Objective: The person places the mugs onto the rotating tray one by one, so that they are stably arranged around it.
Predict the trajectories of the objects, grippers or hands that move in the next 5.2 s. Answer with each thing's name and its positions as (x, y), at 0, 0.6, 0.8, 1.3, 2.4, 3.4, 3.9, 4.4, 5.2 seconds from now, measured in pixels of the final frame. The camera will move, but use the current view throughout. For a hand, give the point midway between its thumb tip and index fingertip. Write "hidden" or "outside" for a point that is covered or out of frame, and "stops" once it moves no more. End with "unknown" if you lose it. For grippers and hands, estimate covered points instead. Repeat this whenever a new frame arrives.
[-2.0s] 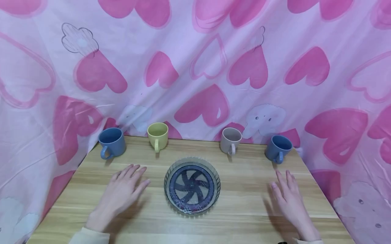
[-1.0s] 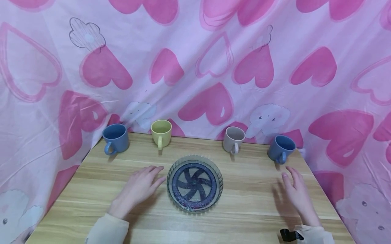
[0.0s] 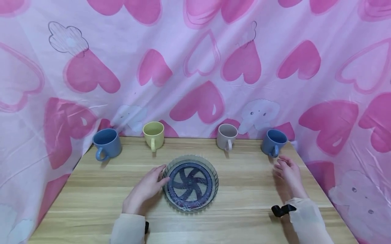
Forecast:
blue mug: (274, 142) (274, 142) (274, 142) (274, 142) (279, 138) (250, 140) (244, 136) (226, 138) (207, 147)
right hand: (281, 159) (280, 155) (278, 154) (275, 152) (279, 151) (256, 158) (250, 154) (235, 156) (218, 163)

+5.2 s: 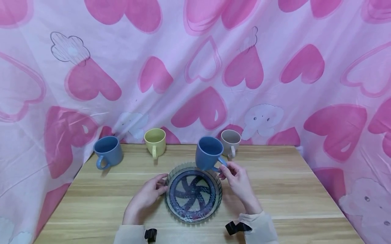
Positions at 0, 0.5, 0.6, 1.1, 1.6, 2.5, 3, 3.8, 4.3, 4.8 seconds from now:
blue mug: (209, 153) (201, 158) (200, 159) (195, 163) (195, 166) (198, 167) (198, 166) (197, 166) (192, 166) (192, 166)
right hand: (221, 169) (215, 172) (214, 173) (213, 173) (214, 171) (218, 169) (218, 169) (218, 169) (223, 167) (231, 163)

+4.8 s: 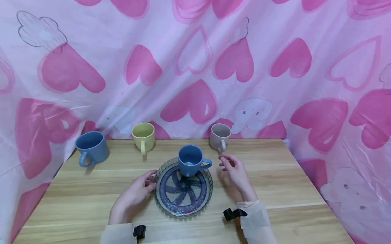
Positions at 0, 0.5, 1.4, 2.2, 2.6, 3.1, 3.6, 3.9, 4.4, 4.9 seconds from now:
pale gray mug: (220, 136) (220, 136) (220, 136) (220, 137) (219, 137) (219, 138) (223, 144) (221, 149) (214, 160) (208, 163)
right hand: (221, 158) (230, 151) (222, 145) (223, 148) (223, 150) (225, 147) (230, 157) (230, 164) (225, 176) (220, 179)

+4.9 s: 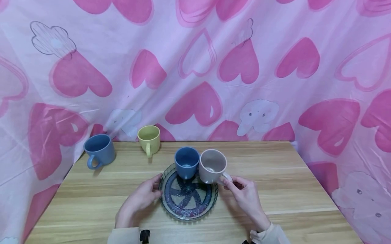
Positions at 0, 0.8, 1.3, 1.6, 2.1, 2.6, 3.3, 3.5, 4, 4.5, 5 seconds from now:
pale gray mug: (213, 166) (206, 171) stops
right hand: (225, 182) (217, 188) (218, 186) (218, 186) (218, 185) (219, 186) (221, 175) (218, 174) (215, 176) stops

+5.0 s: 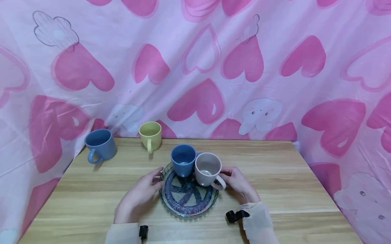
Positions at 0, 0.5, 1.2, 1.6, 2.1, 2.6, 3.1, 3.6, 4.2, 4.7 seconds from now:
yellow-green mug: (150, 136) (150, 136) (150, 136) (150, 136) (151, 136) (151, 136) (150, 137) (148, 137) (148, 139) (147, 150)
left hand: (162, 175) (159, 165) (149, 147) (147, 145) (149, 148) (151, 149) (149, 148) (146, 148) (142, 151) (134, 167)

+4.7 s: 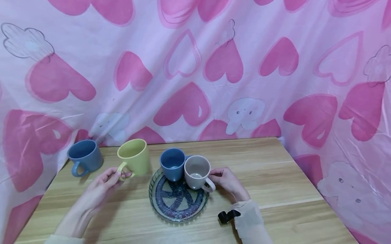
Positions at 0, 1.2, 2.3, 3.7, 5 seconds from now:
yellow-green mug: (134, 157) (178, 191) (191, 196) stops
left hand: (122, 175) (159, 210) (174, 219) (155, 199) (71, 168)

